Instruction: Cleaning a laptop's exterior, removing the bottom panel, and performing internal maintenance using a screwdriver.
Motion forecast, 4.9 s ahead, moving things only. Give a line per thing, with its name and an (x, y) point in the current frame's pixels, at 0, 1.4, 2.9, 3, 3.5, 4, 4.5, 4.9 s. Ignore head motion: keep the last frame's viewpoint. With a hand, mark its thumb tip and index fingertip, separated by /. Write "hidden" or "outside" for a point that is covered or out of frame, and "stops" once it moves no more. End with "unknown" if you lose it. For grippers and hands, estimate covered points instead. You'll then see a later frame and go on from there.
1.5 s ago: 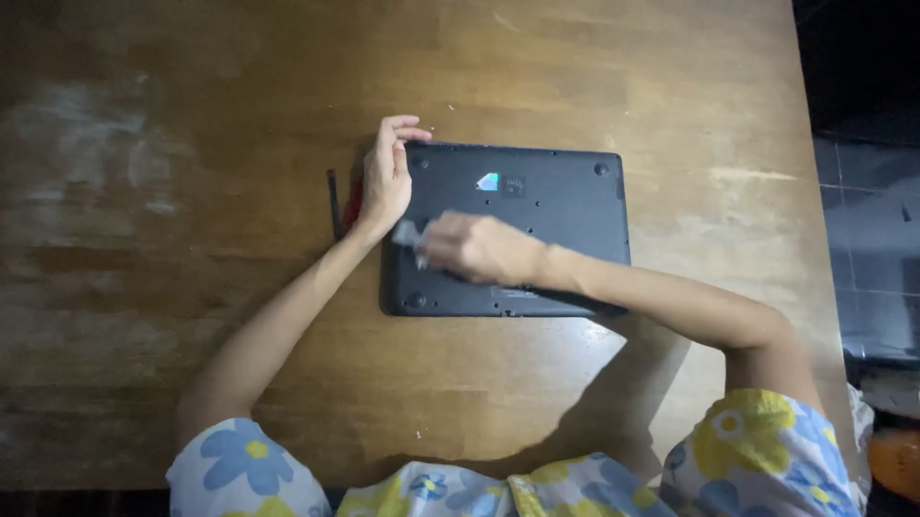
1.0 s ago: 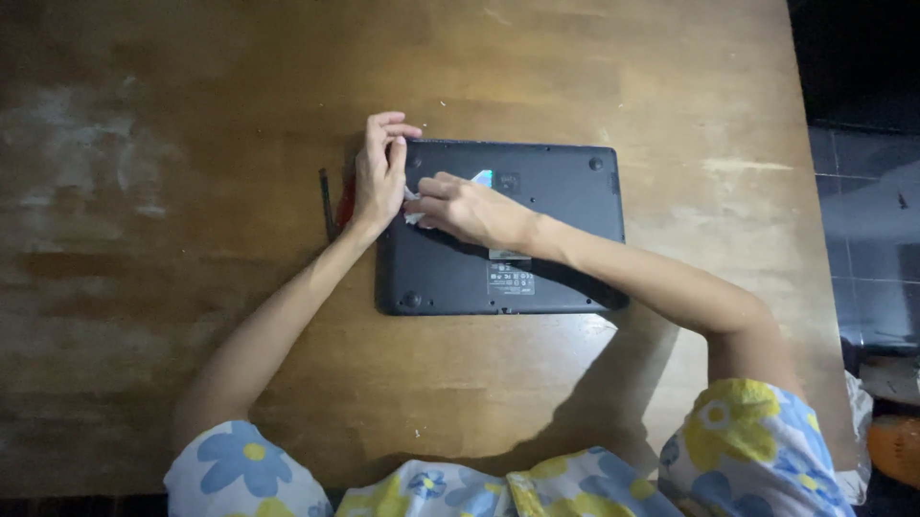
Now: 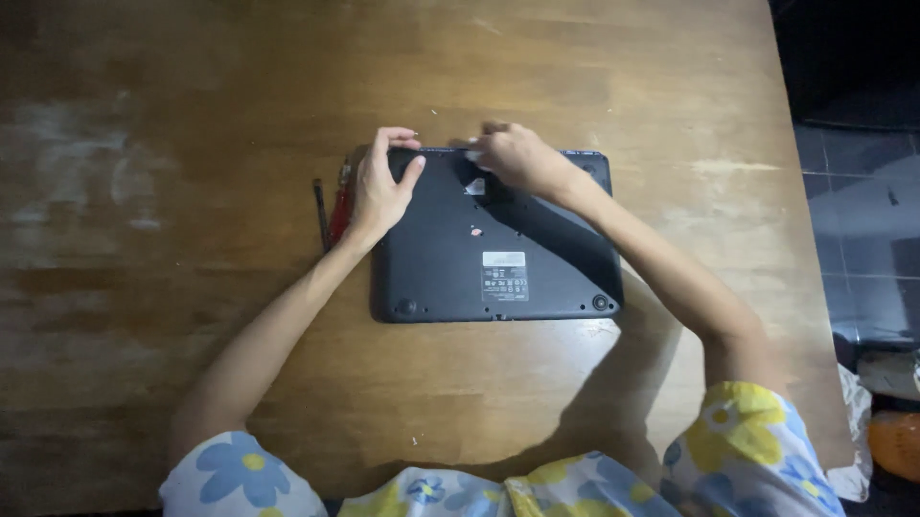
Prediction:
crumpled white tissue: (473, 149) (483, 152) (564, 150) (567, 149) (536, 152) (543, 152) (599, 164) (606, 169)
left hand: (420, 159)/(409, 136) (417, 157)/(414, 143) (418, 157)/(415, 145) (416, 156)/(413, 145) (417, 157)/(414, 147) stops
right hand: (474, 161)/(474, 158) (490, 170)/(483, 158) (568, 161)/(562, 153) (573, 163)/(567, 153) (541, 165)/(535, 154) (553, 165)/(547, 155) (592, 175)/(597, 170) (605, 178)/(609, 173)

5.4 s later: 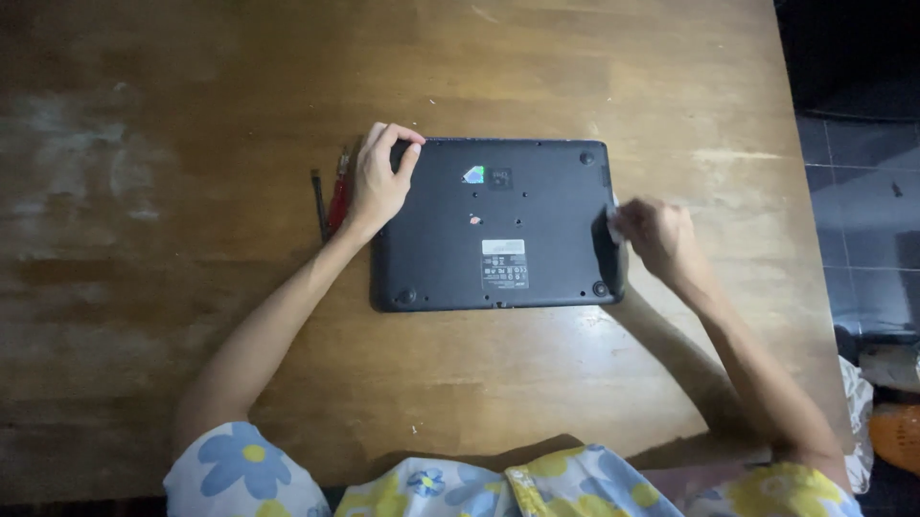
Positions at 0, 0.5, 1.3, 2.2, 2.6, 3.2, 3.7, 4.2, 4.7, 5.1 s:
crumpled white tissue: (615, 221) (615, 256) (520, 176) (418, 204) (382, 279) (474, 268) (408, 281) (468, 282) (573, 157) (429, 214)
right hand: (618, 221)/(622, 221) (618, 281)/(616, 281) (524, 197)/(533, 197) (427, 230)/(435, 229) (406, 298)/(390, 290) (498, 295)/(478, 291) (415, 311)/(416, 302) (474, 313)/(474, 310) (567, 182)/(570, 182) (438, 232)/(440, 234)

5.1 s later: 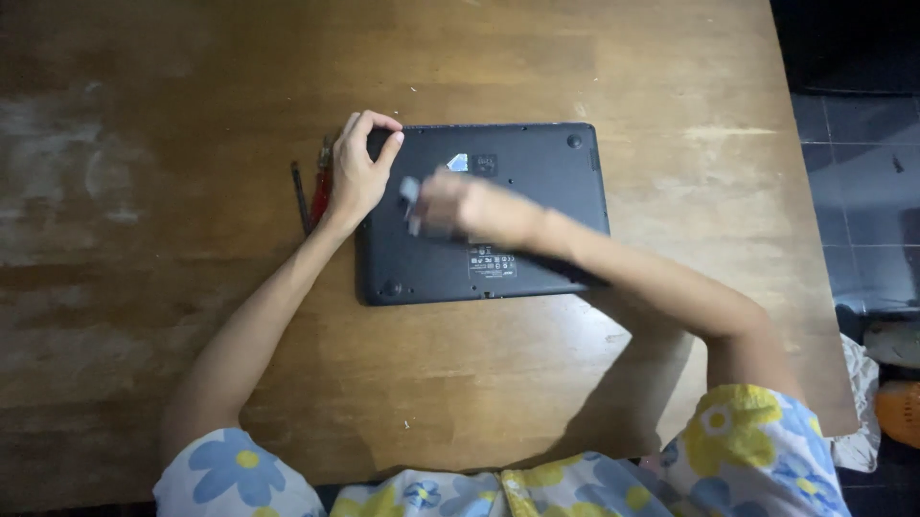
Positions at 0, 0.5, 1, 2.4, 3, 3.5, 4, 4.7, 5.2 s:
crumpled white tissue: (411, 203) (459, 221) (479, 247) (530, 137) (488, 182) (258, 212) (275, 195) (309, 202) (310, 195)
red-handled screwdriver: (321, 188) (321, 188) (321, 188) (321, 188) (321, 188) (321, 188) (323, 171) (421, 189) (588, 130)
left hand: (397, 135)/(395, 129) (399, 135)/(396, 129) (399, 133)/(395, 129) (398, 131)/(396, 127) (415, 158)/(409, 127) (289, 159)/(282, 142) (272, 185)/(270, 161) (309, 188)/(313, 134) (377, 160)/(360, 124)
right hand: (421, 221)/(424, 223) (474, 256)/(474, 257) (480, 287)/(476, 281) (532, 160)/(533, 160) (514, 161)/(508, 157) (381, 210)/(364, 210) (321, 208)/(323, 213) (424, 185)/(414, 181) (569, 132)/(601, 132)

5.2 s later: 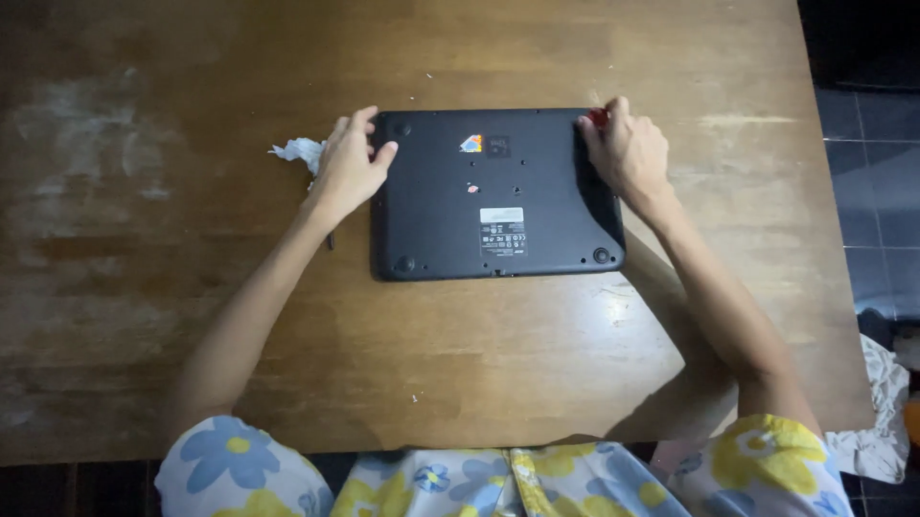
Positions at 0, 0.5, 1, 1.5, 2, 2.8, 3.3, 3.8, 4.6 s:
crumpled white tissue: (299, 152) (299, 152) (299, 152) (299, 152) (299, 152) (313, 153) (335, 126) (386, 146) (404, 214)
black laptop bottom panel: (497, 192) (498, 187) (515, 158) (505, 167) (498, 183) stops
red-handled screwdriver: (599, 118) (627, 126) (733, 78) (664, 234) (655, 264) (358, 251) (348, 242) (356, 240) (356, 240)
left hand: (391, 145)/(375, 110) (382, 140)/(374, 96) (356, 110)/(345, 55) (381, 218)/(381, 217) (389, 245)/(390, 251) (314, 149)/(324, 145) (334, 128)/(340, 125) (384, 163)/(378, 146) (401, 141)/(394, 98)
right hand: (581, 120)/(613, 121) (604, 130)/(616, 140) (700, 85)/(684, 82) (662, 211)/(657, 211) (654, 259)/(659, 253) (347, 227)/(353, 231) (348, 233)/(346, 231) (417, 188)/(400, 162) (407, 236)/(407, 230)

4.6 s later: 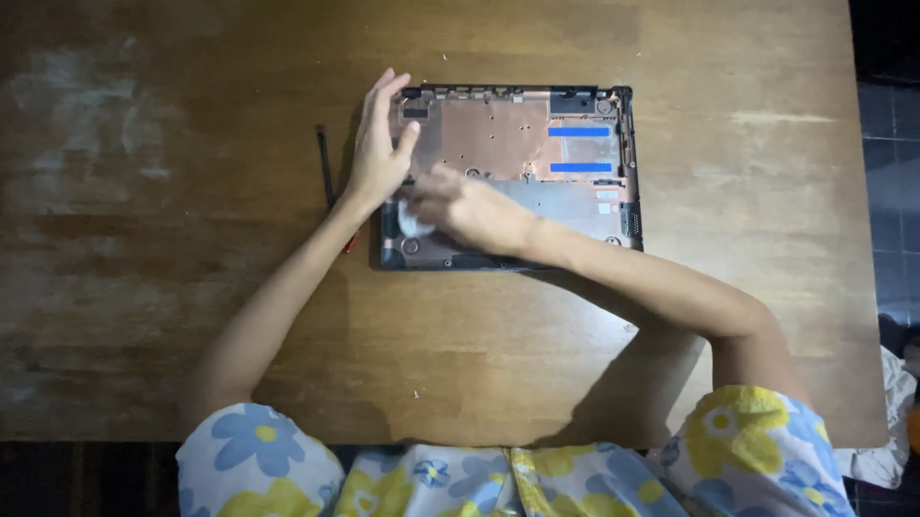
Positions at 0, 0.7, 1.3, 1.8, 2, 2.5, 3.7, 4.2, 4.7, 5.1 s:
crumpled white tissue: (413, 218) (465, 218) (500, 218) (506, 229) (506, 242) (532, 241) (519, 245) (518, 224) (400, 143) (391, 175)
left hand: (412, 125)/(406, 79) (395, 112)/(392, 73) stops
right hand: (414, 228)/(415, 222) (474, 209)/(448, 199) (524, 217)/(505, 216) (528, 224)/(514, 232) (509, 238)/(501, 244) (537, 222)/(533, 229) (513, 258)/(525, 254) (509, 232)/(509, 220) (398, 153)/(403, 141) (407, 162)/(403, 160)

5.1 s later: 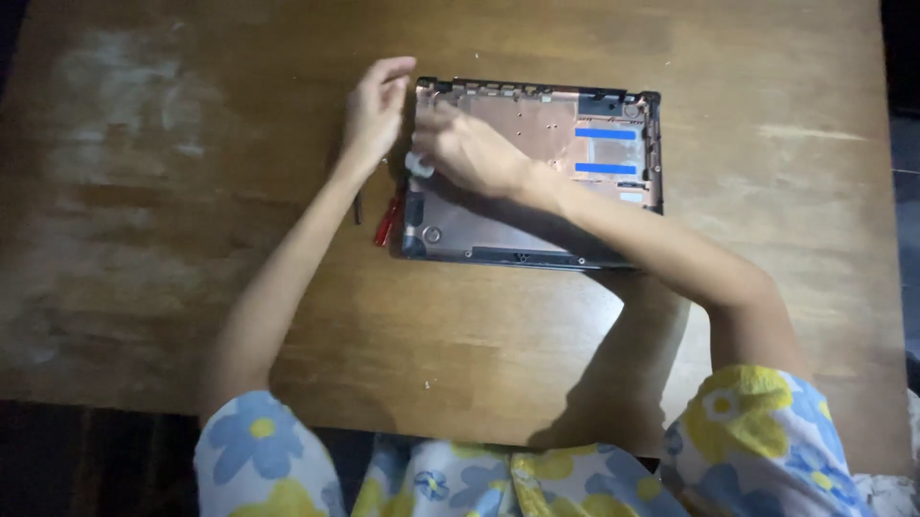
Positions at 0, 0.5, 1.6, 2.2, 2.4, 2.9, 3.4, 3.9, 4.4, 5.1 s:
crumpled white tissue: (418, 162) (429, 127) (474, 156) (476, 150) (491, 132) (506, 117) (506, 188) (540, 182) (557, 172) (595, 150)
left hand: (399, 87)/(414, 67) (410, 83)/(426, 76) (426, 85)/(432, 77) (425, 84)/(433, 72) (427, 85)/(434, 72) (426, 85)/(433, 77) (426, 87)/(434, 74) stops
right hand: (432, 155)/(429, 153) (446, 130)/(444, 133) (492, 140)/(494, 148) (484, 141)/(489, 142) (497, 137)/(503, 130) (518, 108)/(518, 112) (517, 181)/(518, 183) (554, 181)/(556, 173) (572, 168)/(569, 161) (598, 152)/(606, 148)

